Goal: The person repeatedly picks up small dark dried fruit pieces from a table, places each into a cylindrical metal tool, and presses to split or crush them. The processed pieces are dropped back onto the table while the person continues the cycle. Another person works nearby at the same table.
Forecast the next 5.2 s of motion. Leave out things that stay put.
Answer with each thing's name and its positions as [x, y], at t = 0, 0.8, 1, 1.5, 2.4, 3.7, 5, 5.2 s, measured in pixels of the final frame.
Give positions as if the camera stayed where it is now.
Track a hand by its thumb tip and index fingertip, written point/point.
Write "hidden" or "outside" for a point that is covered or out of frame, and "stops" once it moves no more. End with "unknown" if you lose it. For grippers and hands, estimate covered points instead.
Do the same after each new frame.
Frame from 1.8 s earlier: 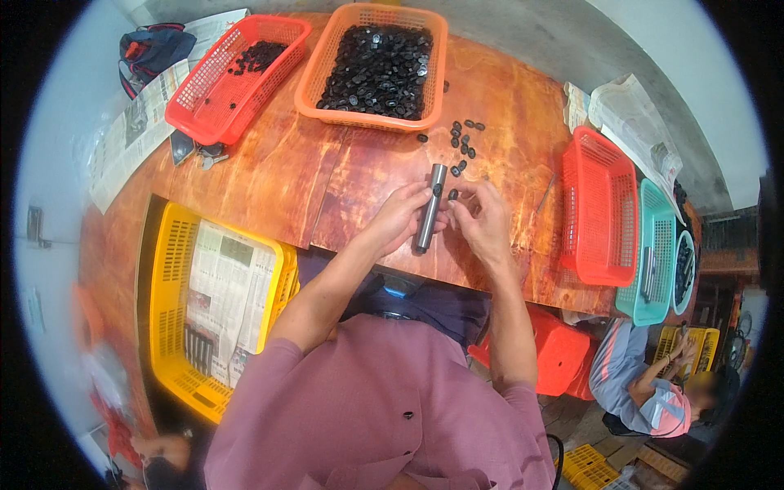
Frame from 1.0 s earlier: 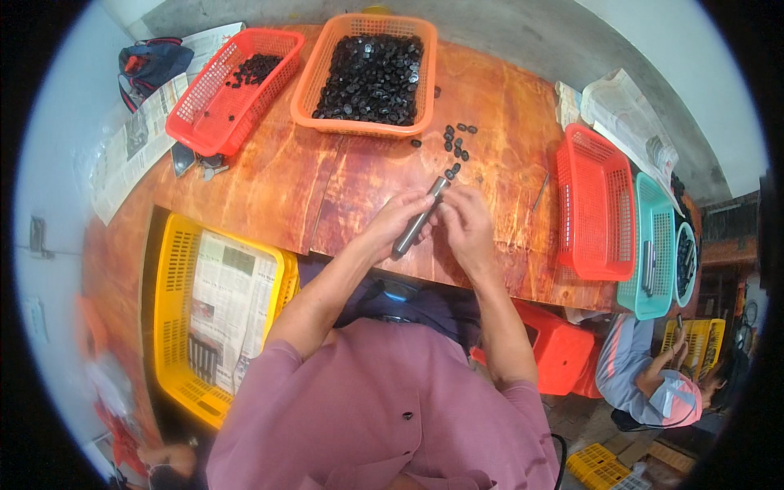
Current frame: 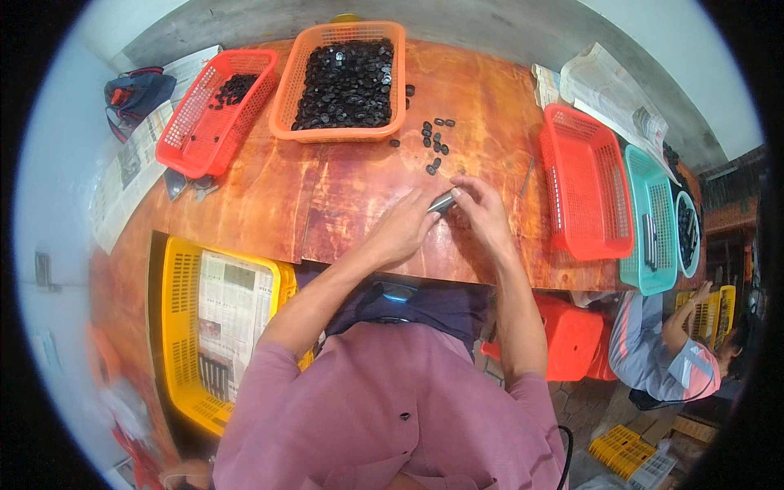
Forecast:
gray metal cylinder: [429, 213] [439, 209] [439, 210] [442, 213] [440, 216] [442, 194] [422, 215] [418, 216]
left hand: [437, 215]/[439, 200] [441, 220]/[443, 201] [440, 220]/[443, 201] [441, 220]/[443, 202] [437, 227]/[440, 207] [439, 202]/[438, 184] [429, 187]/[436, 206] [425, 188]/[436, 207]
right hand: [455, 190]/[450, 186] [462, 214]/[461, 202] [462, 213]/[461, 205] [455, 170]/[460, 170] [458, 175]/[461, 174] [474, 158]/[472, 164] stops

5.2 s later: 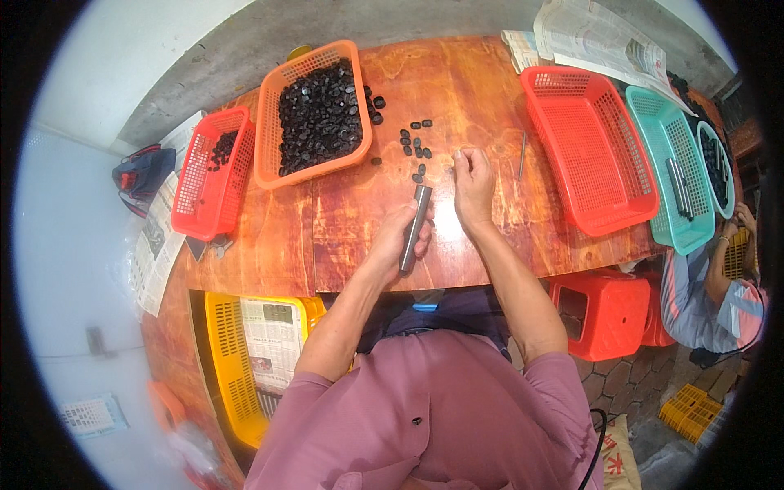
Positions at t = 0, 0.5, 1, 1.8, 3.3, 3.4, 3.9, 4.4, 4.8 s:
gray metal cylinder: [415, 228] [418, 228] [409, 225] [400, 200] [402, 224] stops
small black oval piece: hidden hidden hidden hidden [432, 127] [452, 145] [465, 188] stops
left hand: [414, 198]/[432, 214] [412, 198]/[435, 210] [406, 198]/[424, 208] [417, 195]/[408, 185] [404, 213]/[414, 204] [403, 213]/[413, 201] [396, 211]/[405, 193] stops
right hand: [457, 154]/[458, 159] [457, 154]/[459, 160] [458, 154]/[459, 161] [457, 154]/[459, 165] [435, 132]/[430, 124] [449, 145]/[447, 136] [468, 194]/[467, 177] [473, 193]/[473, 180] [473, 191]/[476, 180]

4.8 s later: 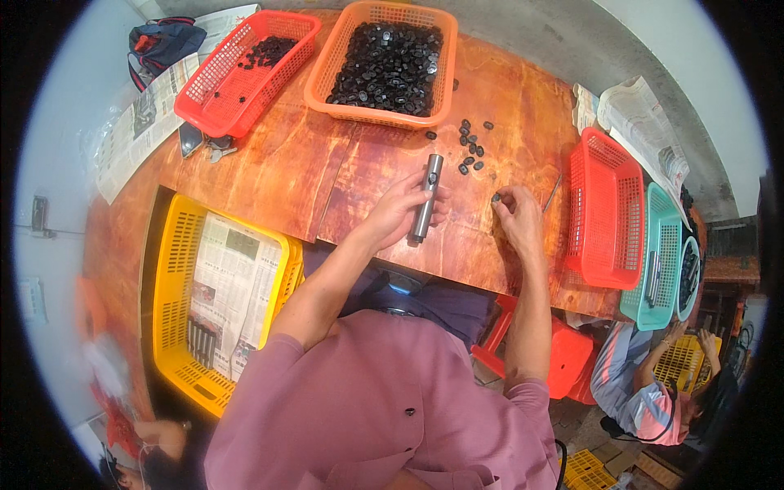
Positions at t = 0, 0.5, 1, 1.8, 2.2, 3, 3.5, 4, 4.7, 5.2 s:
gray metal cylinder: [428, 198] [425, 204] [417, 197] [411, 186] [431, 216] [432, 219] [433, 220] [427, 247] [433, 243] [450, 212]
small black oval piece: [496, 198] [495, 196] [494, 196] [493, 195] [494, 196] [436, 202] [437, 205] hidden hidden hidden
left hand: [429, 188]/[438, 174] [429, 205]/[442, 190] [421, 181]/[426, 202] [394, 135]/[418, 164] [421, 183]/[441, 189] [423, 189]/[440, 186] [428, 193]/[444, 191] [437, 212]/[448, 228] [442, 215]/[450, 230] [456, 218]/[456, 204]
right hand: [498, 202]/[503, 194] [496, 201]/[501, 194] [496, 201]/[501, 193] [494, 201]/[499, 194] [496, 201]/[500, 192] [442, 209]/[443, 194] [444, 212]/[446, 198] [446, 208]/[444, 200] [454, 199]/[453, 187] [478, 194]/[472, 186]

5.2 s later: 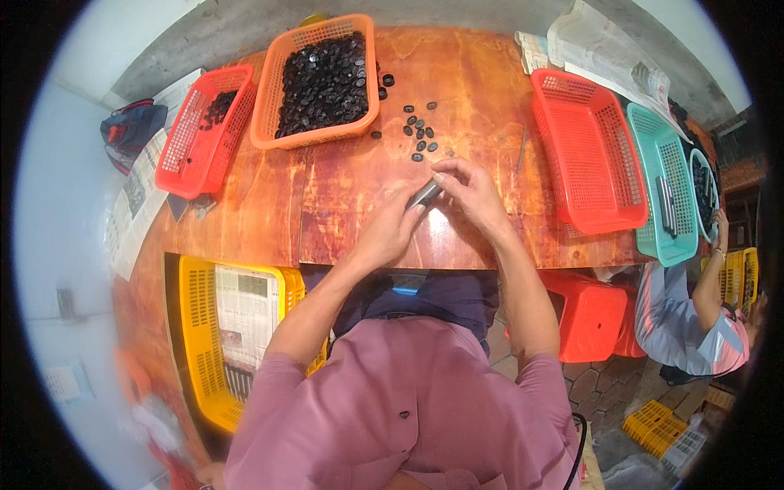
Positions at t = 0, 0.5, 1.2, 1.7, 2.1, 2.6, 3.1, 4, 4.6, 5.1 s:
gray metal cylinder: [416, 203] [430, 195] [433, 203] [430, 205] [428, 212] [429, 209] [428, 210] [388, 202] [390, 205] [391, 209]
left hand: [423, 207]/[421, 194] [427, 209]/[429, 188] [429, 213]/[429, 198] [429, 216]/[427, 198] [426, 223]/[425, 204] [427, 221]/[426, 202] [426, 220]/[425, 201] [380, 172]/[403, 183] [392, 177]/[407, 192] [390, 178]/[407, 195]
right hand: [437, 177]/[432, 170] [453, 191]/[448, 184] [451, 204]/[452, 196] [436, 163]/[445, 157] [440, 166]/[445, 162] [438, 165]/[445, 158] [436, 165]/[444, 158] [457, 146]/[458, 155] [455, 147]/[454, 159] [454, 148]/[454, 162]

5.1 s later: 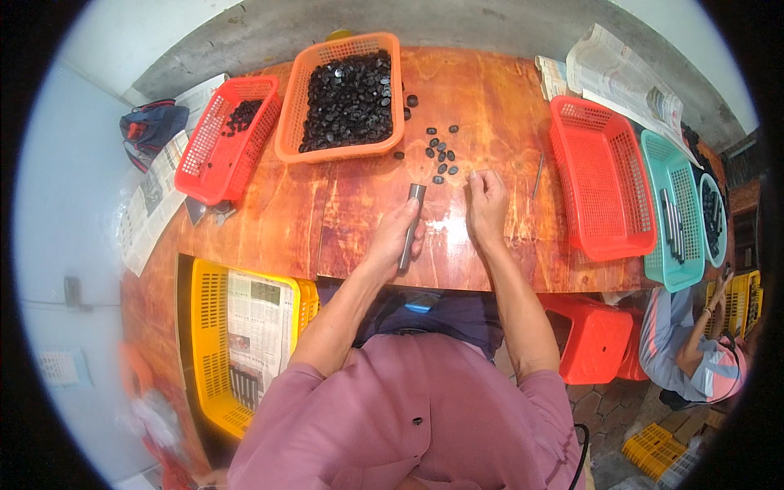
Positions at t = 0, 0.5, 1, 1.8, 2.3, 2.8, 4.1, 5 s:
gray metal cylinder: [410, 228] [413, 228] [413, 227] [402, 213] [413, 216] [418, 214] [419, 218] [422, 220]
small black oval piece: hidden hidden hidden hidden [448, 143] [451, 143] [477, 189] [419, 204]
left hand: [411, 198]/[426, 215] [402, 192]/[432, 209] [424, 201]/[429, 214] [395, 188]/[413, 187] [409, 209]/[421, 190] [413, 207]/[420, 186] [415, 210]/[422, 190] [419, 213]/[425, 187]
right hand: [474, 172]/[473, 185] [473, 173]/[473, 184] [471, 174]/[472, 186] [440, 196]/[440, 190] [447, 145]/[454, 141] [450, 145]/[455, 136] [479, 196]/[481, 184] [429, 209]/[426, 196]

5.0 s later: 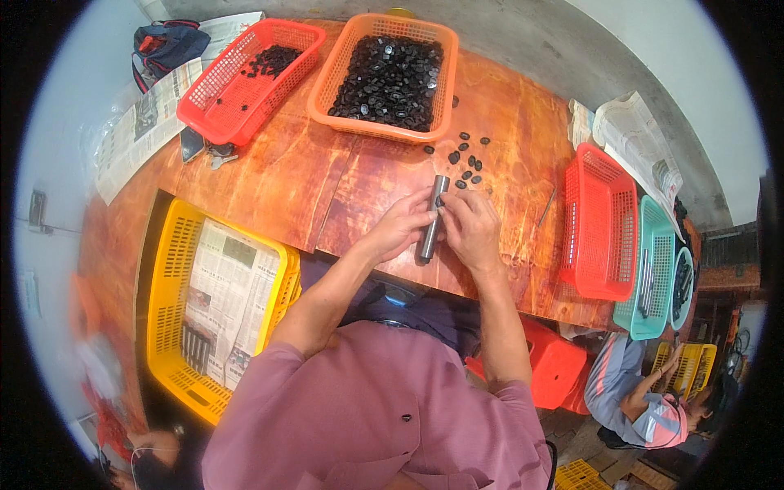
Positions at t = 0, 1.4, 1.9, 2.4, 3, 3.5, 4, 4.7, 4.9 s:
gray metal cylinder: [434, 218] [451, 227] [460, 222] [461, 227] [461, 228] [459, 236] [461, 233] [456, 222] [456, 226]
left hand: [436, 211]/[443, 187] [460, 237]/[462, 215] [456, 232]/[465, 212] [457, 238]/[466, 219] [457, 237]/[463, 220] [456, 243]/[460, 231] [456, 240]/[460, 225] [462, 227]/[462, 214] [461, 231]/[462, 217]
right hand: [446, 210]/[448, 197] [477, 211]/[474, 210] [480, 223]/[477, 214] [483, 233]/[482, 225] [479, 189]/[485, 190] [482, 196]/[483, 198] [487, 194]/[489, 194] [481, 183]/[486, 182] [482, 187]/[484, 187]

